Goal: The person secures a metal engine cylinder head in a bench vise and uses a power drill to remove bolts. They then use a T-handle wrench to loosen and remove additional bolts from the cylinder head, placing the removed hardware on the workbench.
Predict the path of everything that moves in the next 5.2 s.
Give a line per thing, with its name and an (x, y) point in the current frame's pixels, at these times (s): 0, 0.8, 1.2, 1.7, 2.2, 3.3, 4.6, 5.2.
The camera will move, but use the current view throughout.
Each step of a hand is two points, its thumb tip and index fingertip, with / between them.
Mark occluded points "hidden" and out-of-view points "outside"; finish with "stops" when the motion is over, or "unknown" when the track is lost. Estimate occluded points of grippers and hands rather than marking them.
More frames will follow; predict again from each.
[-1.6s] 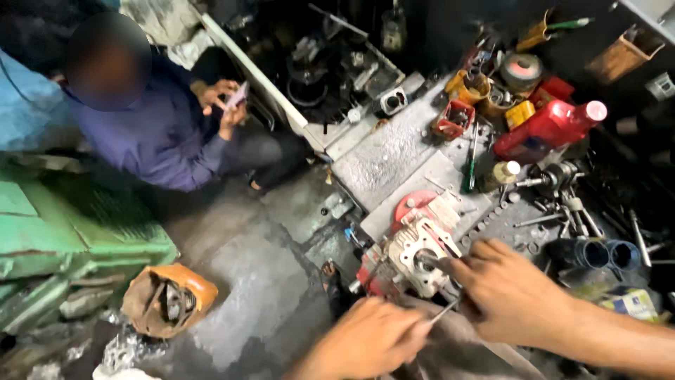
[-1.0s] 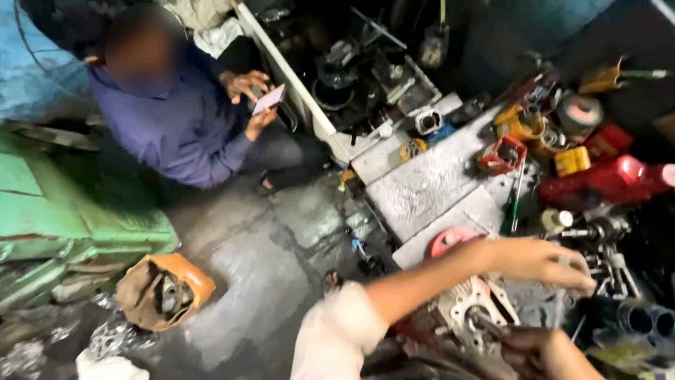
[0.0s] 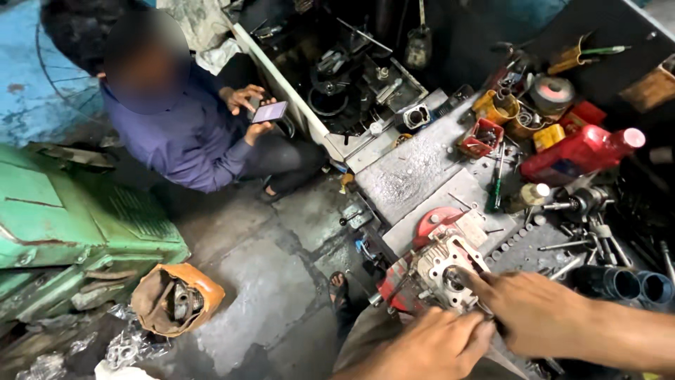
metal T-handle wrench: (477, 296) (502, 301) (489, 299) (485, 307) (492, 299) (521, 307) (496, 297) (452, 308)
left hand: (468, 346)/(473, 327) (574, 264)/(577, 273) (479, 308)/(456, 306) (448, 342)/(446, 307) (536, 238)/(544, 223) (598, 269)/(597, 272) (567, 252)/(570, 246) (420, 327)/(413, 295)
right hand: (508, 326)/(468, 269) (489, 297)/(475, 297) (544, 296)/(539, 250) (498, 331)/(497, 310) (520, 298)/(499, 283) (507, 289)/(486, 281) (498, 276)/(479, 268) (475, 306)/(471, 279)

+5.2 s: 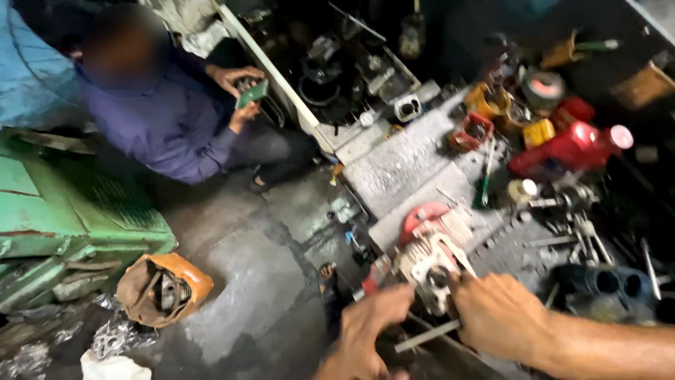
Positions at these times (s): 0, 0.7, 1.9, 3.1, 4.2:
metal T-handle wrench: (448, 315) (487, 313) (502, 351) stops
light gray cloth: (526, 317) (526, 317) (526, 317) (519, 379) (518, 329)
left hand: (422, 346)/(414, 310) (559, 312)/(563, 314) (340, 310)/(343, 303) (458, 367)/(455, 354) (418, 354)/(421, 344)
right hand: (474, 318)/(471, 289) (463, 297)/(451, 296) (490, 304)/(511, 274) (528, 373)/(527, 366) (521, 330)/(508, 308)

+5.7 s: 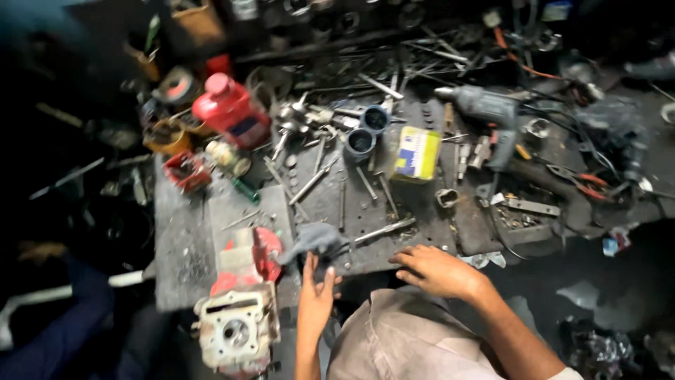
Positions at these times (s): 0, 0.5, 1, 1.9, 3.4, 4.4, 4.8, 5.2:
dark greasy rag: (610, 125) (610, 125) (603, 129) (332, 299) (283, 269) (322, 282) (334, 221) (334, 221)
left hand: (331, 271)/(316, 256) (369, 270)/(366, 257) (363, 272)/(363, 256) (296, 301)/(310, 307) (312, 364)/(320, 343) (319, 353)/(328, 341) outside/(316, 370) outside
right hand: (398, 276)/(391, 259) (589, 131)/(602, 108) (634, 100)/(631, 97) (372, 284)/(347, 265) (293, 288)/(261, 267) (286, 296)/(282, 279) (296, 221)/(301, 200) (260, 219)/(264, 215)

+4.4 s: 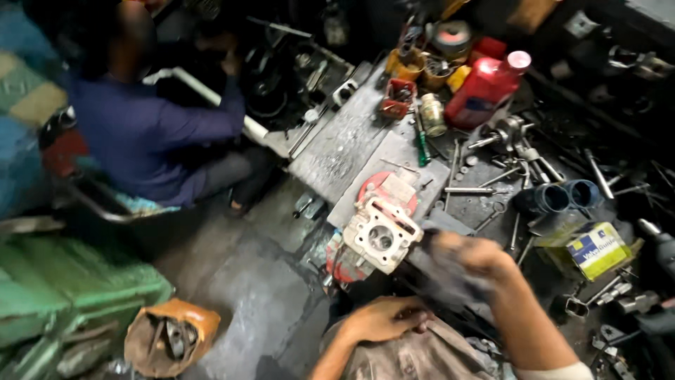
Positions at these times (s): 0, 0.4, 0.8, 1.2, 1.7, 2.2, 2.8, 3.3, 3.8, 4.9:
dark greasy rag: (454, 272) (484, 239) stops
small engine valve: hidden hidden (451, 180) (414, 227) (390, 220) (387, 234) (383, 240) (385, 242) (387, 243) hidden
left hand: (422, 317)/(426, 315) (428, 330)/(429, 327) (346, 267)/(354, 274) (356, 221)/(349, 200) (354, 219)/(356, 206) (352, 218)/(353, 205) (351, 219)/(356, 210) (351, 221)/(344, 198) (351, 219)/(343, 199) (352, 216)/(351, 201)
right hand: (429, 253)/(427, 238) (480, 213)/(494, 204) (451, 184)/(455, 185) (425, 231)/(427, 200) (390, 222)/(403, 224) (390, 252)/(395, 244) (383, 258)/(386, 243) (400, 260)/(393, 237) (402, 260)/(395, 230) (386, 255)/(365, 222)

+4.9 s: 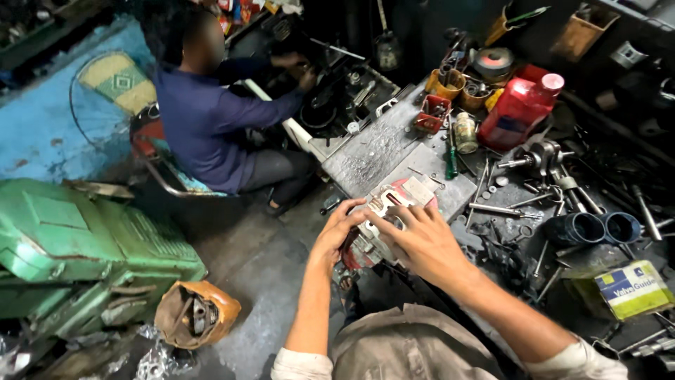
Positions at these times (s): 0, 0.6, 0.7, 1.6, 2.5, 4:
light gray cloth: (465, 235) (465, 235) (465, 235) (465, 235) (478, 283) (498, 244)
small engine valve: hidden (510, 162) (482, 176) hidden hidden hidden
left hand: (365, 213)/(366, 202) (363, 214)/(366, 205) (362, 213)/(365, 205) (341, 303)/(341, 301) (467, 274)/(467, 295) (539, 282)/(546, 265)
right hand: (388, 246)/(371, 210) (517, 169)/(510, 160) (476, 183)/(471, 180) (477, 263)/(483, 230) (480, 312)/(485, 290) outside

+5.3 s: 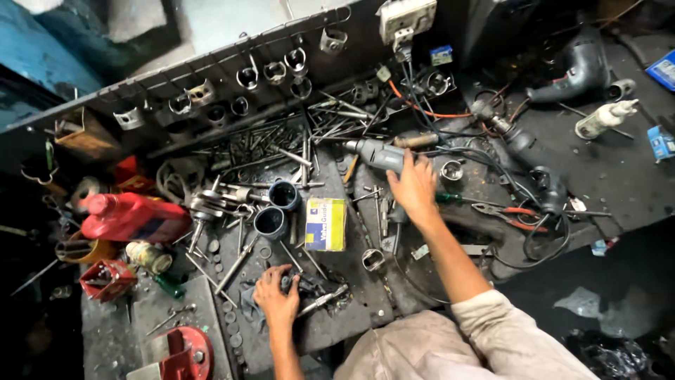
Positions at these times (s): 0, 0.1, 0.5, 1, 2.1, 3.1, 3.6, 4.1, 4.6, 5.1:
gray power drill with red trigger: (386, 158) (385, 156) (385, 180) (375, 197) stops
dark corded drill with metal collar: (519, 141) (519, 141) (519, 141) (519, 141) (519, 141) (534, 150) (515, 168) (490, 181) (493, 165) (477, 171)
wooden-handled tool: (418, 140) (418, 140) (418, 140) (408, 142) (537, 173) (449, 163) stops
right hand: (389, 174)/(408, 146) (382, 170)/(396, 139) (378, 200)/(384, 156) (415, 155)/(407, 142) (530, 181)/(538, 166) (556, 192)/(570, 188) (522, 195)/(554, 192) (485, 215)/(518, 213) (505, 204)/(530, 202) (456, 215)/(497, 207)

